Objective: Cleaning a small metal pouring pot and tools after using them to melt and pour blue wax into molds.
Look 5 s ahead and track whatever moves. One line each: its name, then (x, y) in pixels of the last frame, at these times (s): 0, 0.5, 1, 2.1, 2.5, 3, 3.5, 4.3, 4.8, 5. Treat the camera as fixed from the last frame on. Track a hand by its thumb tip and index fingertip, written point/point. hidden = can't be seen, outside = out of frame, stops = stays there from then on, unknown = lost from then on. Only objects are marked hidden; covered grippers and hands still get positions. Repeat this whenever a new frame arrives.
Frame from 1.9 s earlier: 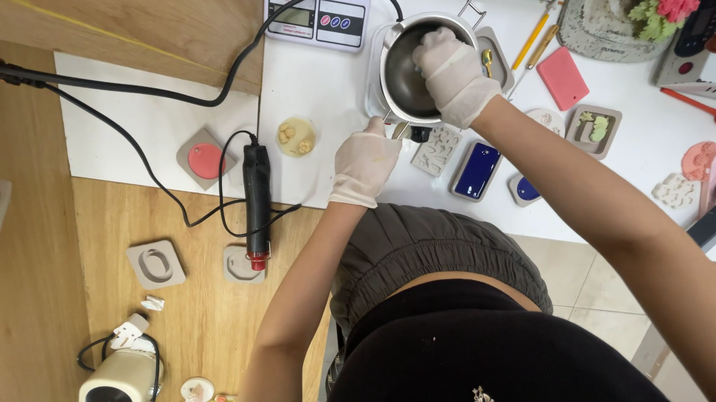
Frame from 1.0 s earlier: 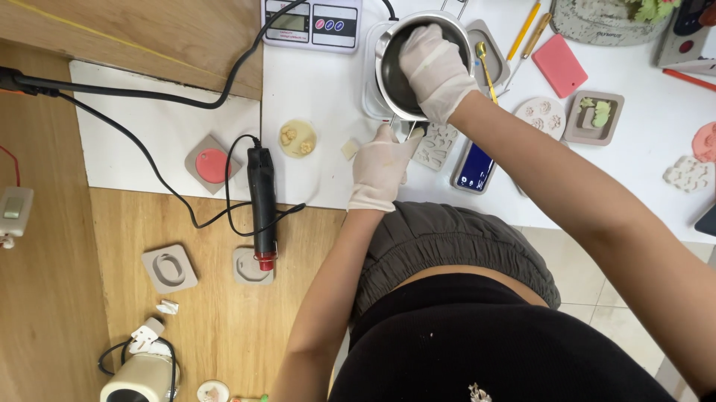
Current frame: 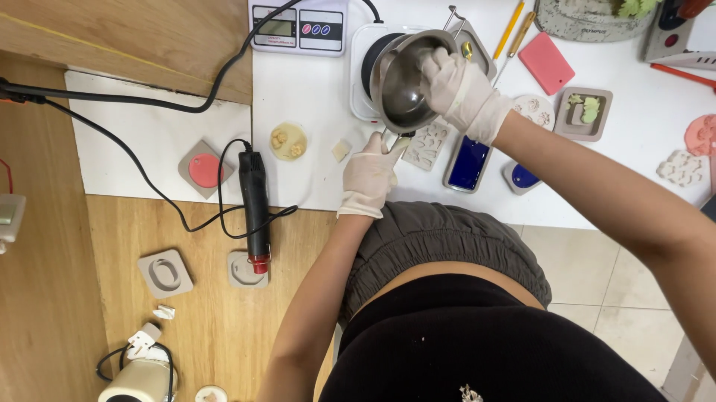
small steel pouring pot with wire handle: (415, 80) (419, 77) (416, 68) (410, 41) (410, 41) (410, 41) (410, 41) (381, 64) (420, 92) (418, 82)
crumpled blue-stained tissue: (426, 84) (417, 104) (405, 71) (475, 109) (493, 120) (471, 150) (447, 135) (387, 48) (420, 53) (438, 75)
left hand: (408, 144)/(386, 156) (407, 137)/(386, 144) (404, 141)/(388, 141) (442, 104)/(443, 89) (467, 118)/(470, 109) (479, 147)/(458, 107) (447, 135)/(438, 109) (376, 118)/(377, 151) (396, 146)/(382, 180) (392, 131)/(384, 168)
right hand: (430, 86)/(429, 63) (419, 112)/(413, 99) (406, 75)/(406, 62) (509, 113)/(502, 114) (515, 109)/(526, 82) (481, 145)/(470, 126) (446, 146)/(450, 113) (408, 57)/(408, 51) (438, 76)/(423, 66) (441, 67)/(428, 66)

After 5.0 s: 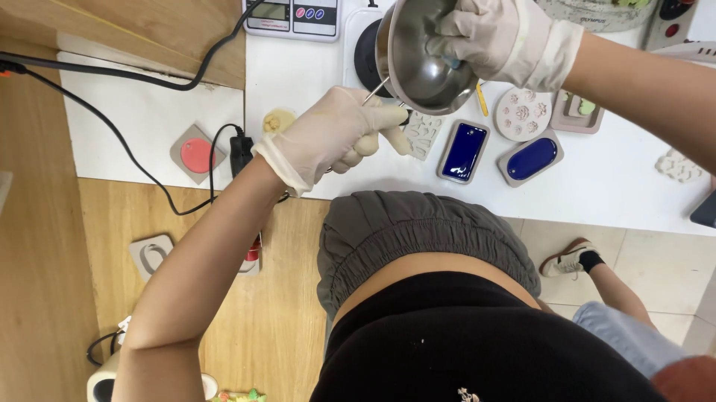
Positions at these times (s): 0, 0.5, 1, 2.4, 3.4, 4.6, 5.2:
small steel pouring pot with wire handle: (427, 56) (426, 32) (446, 16) (456, 5) (461, 7) (446, 30) (463, 27)
crumpled blue-stained tissue: (447, 54) (434, 28) hidden outside outside (421, 47) (455, 21)
left hand: (403, 106)/(394, 146) (400, 121)/(400, 131) (412, 129)/(413, 116) (458, 106)/(469, 137) (446, 120)/(467, 108) (427, 139)/(441, 139) (445, 141)/(457, 137)
right hand: (450, 45)/(437, 45) (432, 32)/(436, 25) (442, 79)/(432, 74) outside (566, 2)/outside (422, 65)/(407, 44) outside/(458, 20)

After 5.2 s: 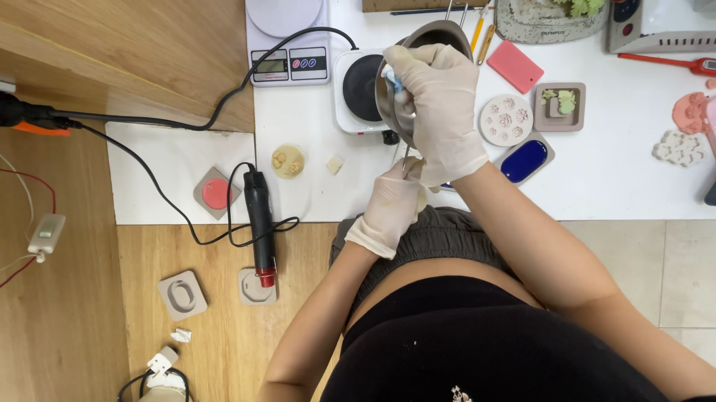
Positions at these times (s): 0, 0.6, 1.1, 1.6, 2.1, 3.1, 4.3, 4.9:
small steel pouring pot with wire handle: (422, 80) (417, 91) (404, 90) (411, 97) (413, 93) (412, 93) (390, 66) (379, 66)
crumpled blue-stained tissue: (393, 79) (433, 39) (430, 67) (416, 136) (469, 15) (431, 103) (427, 39) (426, 81)
left hand: (419, 174)/(430, 171) (420, 182)/(430, 165) (391, 181)/(388, 165) (397, 188)/(404, 178) (376, 169)/(363, 162) (379, 176)/(372, 169) (397, 155)/(369, 153) (383, 163)/(367, 155)
right hand: (389, 60)/(395, 78) (446, 15)/(440, 35) (441, 51)/(433, 42) (429, 143)/(430, 145) (484, 34)/(500, 48) (435, 123)/(439, 99) (439, 65)/(435, 65) (415, 110)/(413, 92)

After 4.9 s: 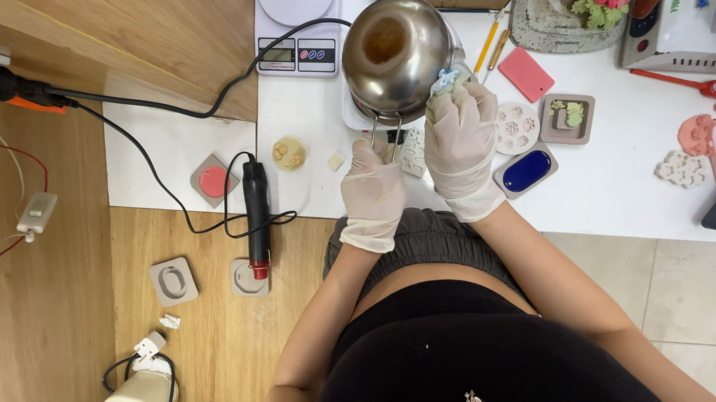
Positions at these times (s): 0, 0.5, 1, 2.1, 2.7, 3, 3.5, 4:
small steel pouring pot with wire handle: (398, 59) (396, 49) (399, 36) (399, 33) (442, 44) (434, 44) (427, 43) (422, 63)
crumpled blue-stained tissue: (449, 79) (423, 106) (456, 72) (478, 48) outside (474, 23) (501, 9) outside
left hand: (393, 160)/(377, 151) (410, 155)/(389, 142) (413, 154)/(393, 128) (409, 153)/(394, 130) (417, 162)/(408, 138) (411, 160)/(398, 129) (398, 160)/(389, 134) (370, 166)/(375, 143)
right hand: (433, 108)/(435, 89) (417, 123)/(419, 113) (443, 81)/(456, 79) (453, 77)/(477, 54) outside (473, 37)/(488, 16) (494, 28)/(495, 22) (434, 11)/outside

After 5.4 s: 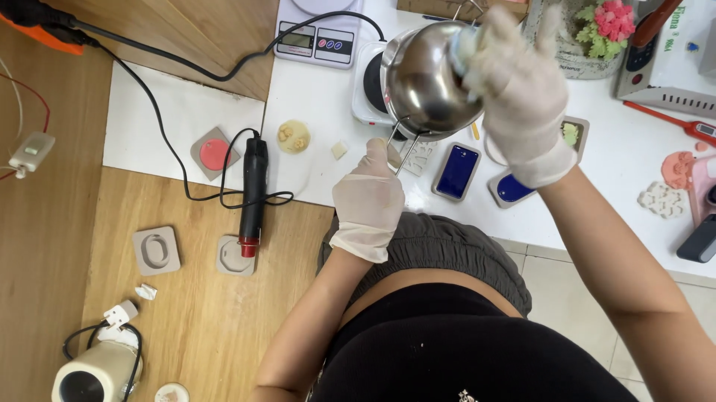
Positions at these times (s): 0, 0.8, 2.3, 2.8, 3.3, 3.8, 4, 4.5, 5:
small steel pouring pot with wire handle: (435, 82) (421, 108) (438, 100) (438, 106) (432, 122) (446, 151) (455, 153) (449, 139) (447, 123)
crumpled blue-stained tissue: (465, 51) (388, 69) hidden (396, 120) (409, 80) (469, 109) (491, 110) (499, 114) (455, 136)
left hand: (383, 172)/(387, 156) (370, 164)/(372, 145) (368, 149)/(374, 143) (364, 156)/(372, 140) (361, 168)/(368, 158) (377, 202)/(383, 191) (384, 206)/(390, 197) (408, 210)/(411, 203) (429, 202)/(427, 192)
right hand: (457, 81)/(444, 82) (396, 88)/(395, 81) (399, 119)/(406, 115) (412, 123)/(412, 123) (413, 96)/(415, 92) (478, 110)/(471, 113) (499, 118)/(491, 115) (501, 127)/(500, 116) (457, 148)/(454, 129)

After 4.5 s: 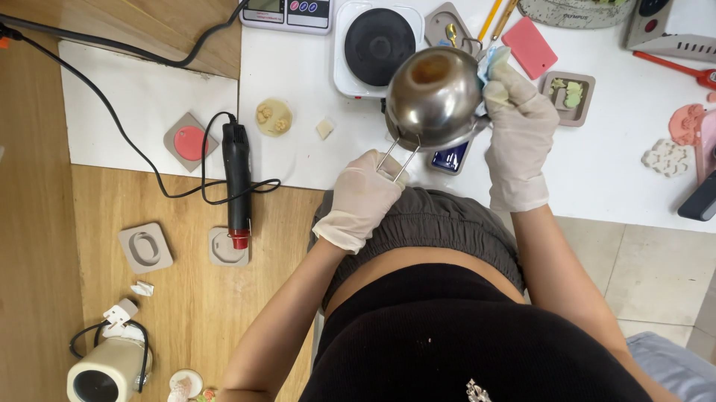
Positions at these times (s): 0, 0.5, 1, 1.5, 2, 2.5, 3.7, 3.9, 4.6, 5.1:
small steel pouring pot with wire handle: (435, 98) (433, 81) (416, 52) (404, 49) (395, 28) (410, 28) (420, 44) (423, 45) (417, 8) (449, 50)
crumpled blue-stained tissue: (491, 67) (442, 97) outside (489, 3) (496, 56) (504, 61) (396, 45) (410, 19) (400, 54) (484, 44)
left hand: (393, 181)/(397, 173) (416, 173)/(414, 161) (393, 164)/(395, 151) (405, 131)/(409, 160) (408, 129)/(408, 155) (415, 133)/(418, 158) (417, 150)/(413, 172) (416, 151)/(417, 167) (401, 160)/(409, 130) (402, 139)/(406, 129)
right hand: (494, 82)/(492, 69) (444, 109)/(440, 89) (475, 13)/outside (497, 19)/(506, 8) (521, 53)/(511, 50) (494, 53)/(526, 27) (400, 59)/(384, 56) (415, 39)/(409, 28) (426, 111)/(398, 55) (500, 54)/(488, 10)

